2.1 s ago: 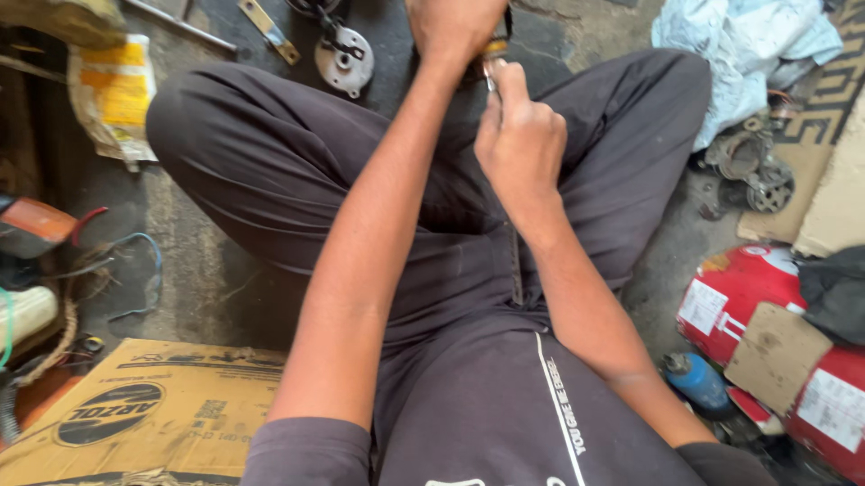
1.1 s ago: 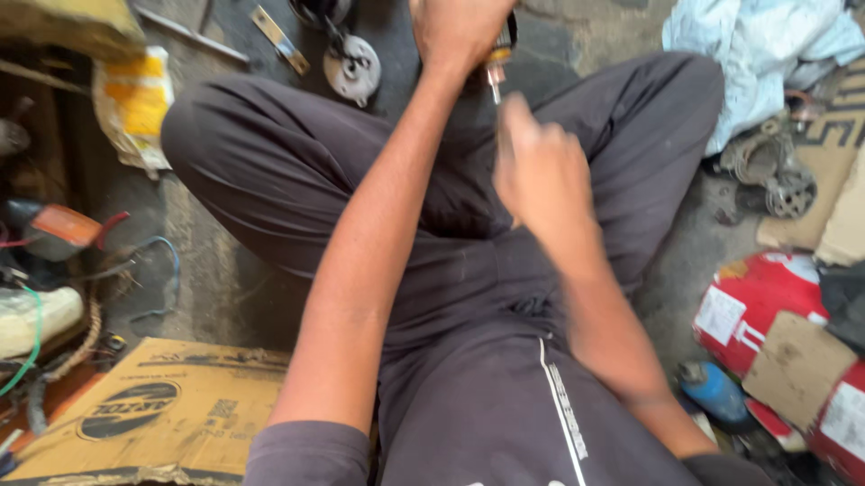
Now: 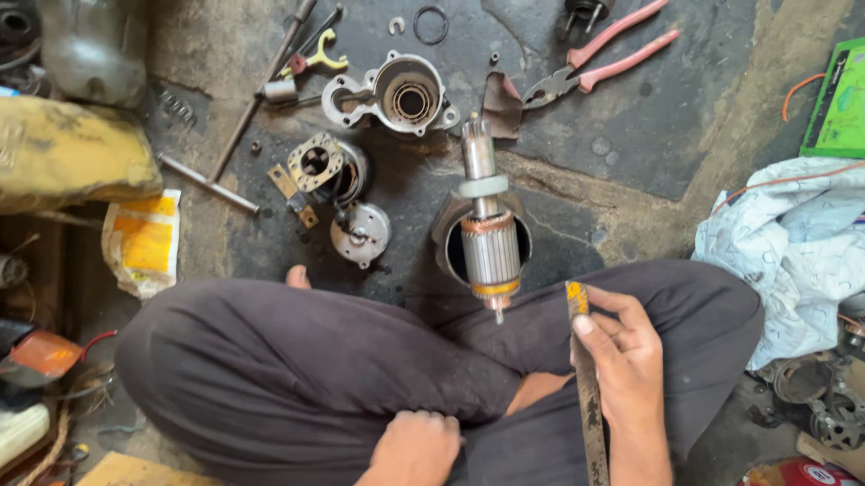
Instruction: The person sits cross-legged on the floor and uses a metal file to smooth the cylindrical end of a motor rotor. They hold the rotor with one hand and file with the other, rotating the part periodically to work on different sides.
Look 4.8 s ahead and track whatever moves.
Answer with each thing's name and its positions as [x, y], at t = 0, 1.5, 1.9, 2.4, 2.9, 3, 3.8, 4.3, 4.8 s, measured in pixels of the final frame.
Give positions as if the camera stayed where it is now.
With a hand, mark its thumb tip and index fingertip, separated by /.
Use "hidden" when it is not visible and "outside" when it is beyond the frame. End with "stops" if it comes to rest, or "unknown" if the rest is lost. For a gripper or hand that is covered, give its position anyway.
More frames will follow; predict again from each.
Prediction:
metal motor rotor: [488, 224] [488, 224] [465, 101] stops
flat metal file with yellow tip: [588, 392] [519, 273] [512, 276] [507, 277] [502, 273] [501, 270] [502, 266] [505, 266] [507, 272]
left hand: [458, 447]/[443, 435] [495, 74]/[429, 54] [489, 92]/[450, 60] stops
right hand: [581, 319]/[585, 292] [500, 187]/[506, 183] [488, 181]/[494, 181] stops

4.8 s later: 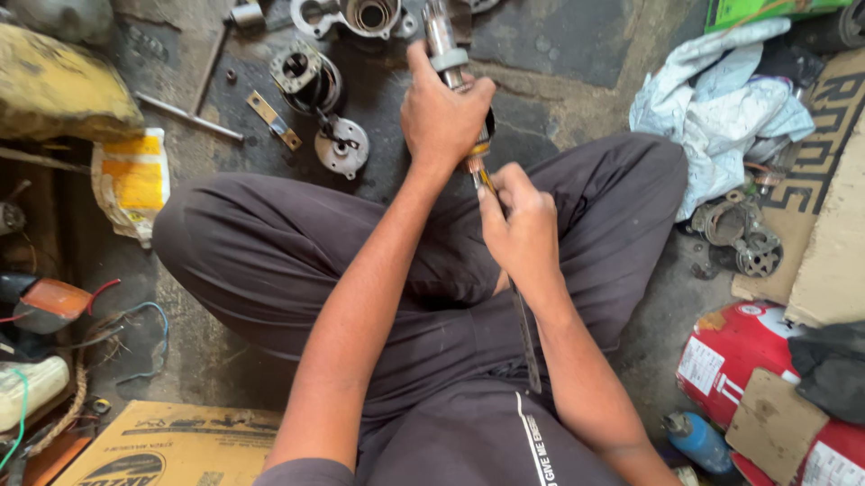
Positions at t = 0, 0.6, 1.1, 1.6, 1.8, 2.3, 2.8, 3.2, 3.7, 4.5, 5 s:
right hand: [482, 181]/[493, 186] [480, 177]/[489, 185] [493, 192]/[505, 177] [486, 192]/[488, 171] [487, 192]/[489, 172] [485, 183]/[482, 165] [486, 188]/[486, 169] [486, 185]/[487, 168] [486, 192]/[489, 177] [484, 183]/[488, 170] [486, 191]/[491, 180]

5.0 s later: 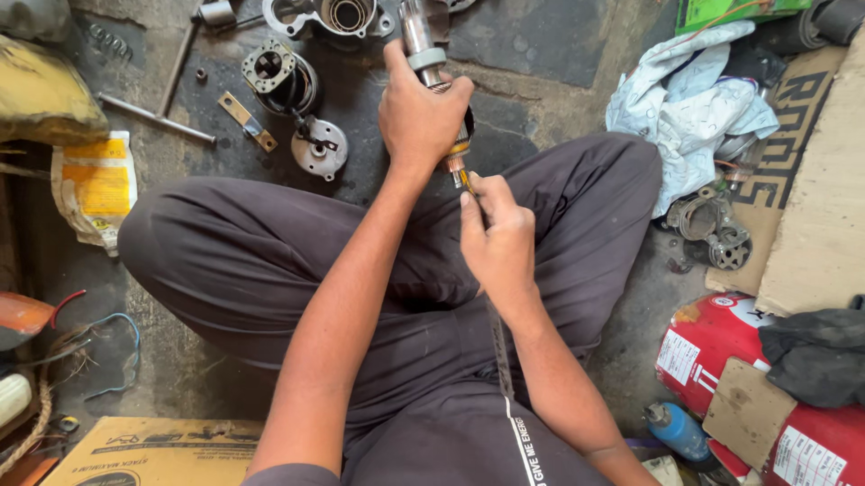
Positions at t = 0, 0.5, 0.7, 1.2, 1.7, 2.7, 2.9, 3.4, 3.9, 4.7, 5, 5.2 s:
metal motor rotor: [437, 90] [435, 93] [437, 94] [437, 97] [436, 93] [440, 87] [437, 84] [436, 77] [446, 124] [446, 124] [450, 113] [452, 111]
flat metal file with yellow tip: [488, 285] [498, 283] [497, 282] [493, 286] [492, 280] [497, 292] [494, 289] [494, 284] [502, 286] [495, 238] [501, 285] [500, 285]
left hand: [457, 82]/[413, 48] [459, 84]/[413, 49] [460, 82]/[414, 49] [459, 81]/[415, 47] [461, 83]/[414, 52] [463, 75]/[408, 44] [464, 76]/[410, 44] [459, 72]/[403, 36] [452, 352]/[457, 324] [490, 326]/[488, 315] [455, 68]/[419, 69] [470, 76]/[443, 82]

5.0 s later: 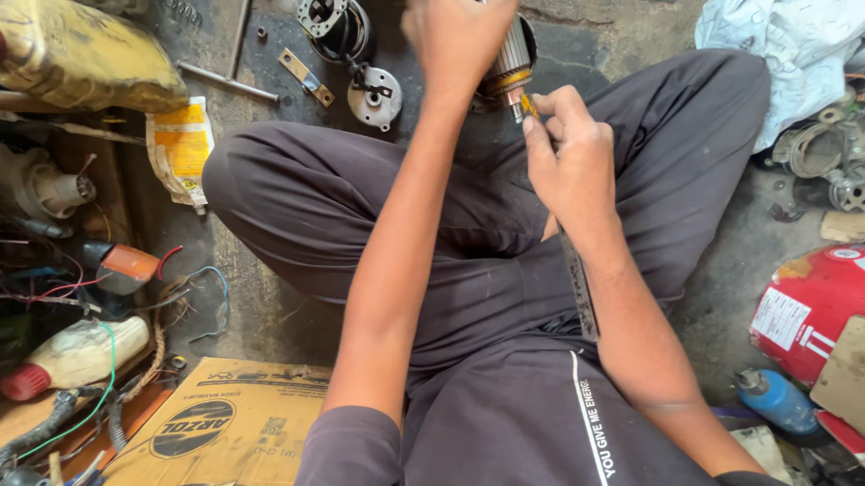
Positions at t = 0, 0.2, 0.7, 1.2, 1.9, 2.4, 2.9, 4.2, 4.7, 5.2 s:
left hand: outside outside/[498, 8] outside/[491, 9] outside/[491, 7] outside/[491, 13] outside/[487, 8] stops

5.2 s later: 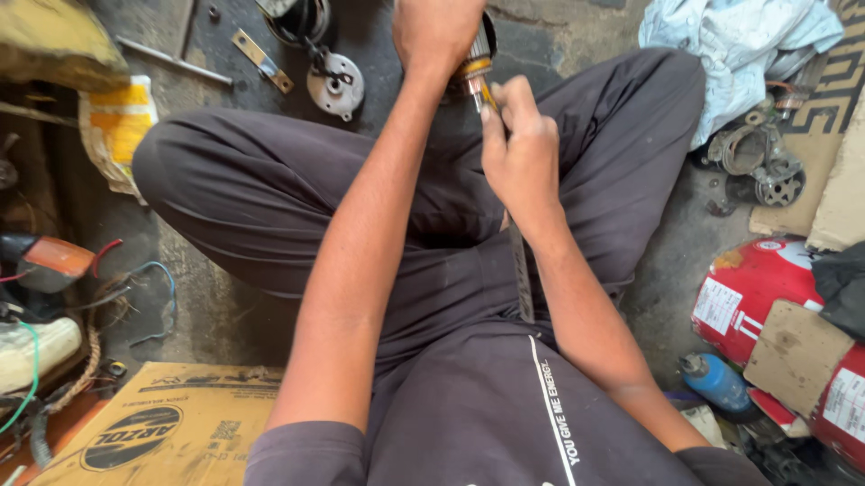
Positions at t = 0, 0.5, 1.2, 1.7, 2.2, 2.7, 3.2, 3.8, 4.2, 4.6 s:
flat metal file with yellow tip: [510, 207] [509, 203] [514, 208] [508, 228] [533, 217] [540, 221] [535, 212] [528, 208] [529, 211] [528, 216]
left hand: outside/[447, 0] outside/[452, 6] outside/[447, 5] outside outside outside stops
right hand: [487, 104]/[496, 98] [491, 106]/[501, 98] [492, 104]/[502, 98] [476, 132]/[485, 118] [530, 138]/[537, 128] [511, 142]/[515, 116] [499, 119]/[501, 99] stops

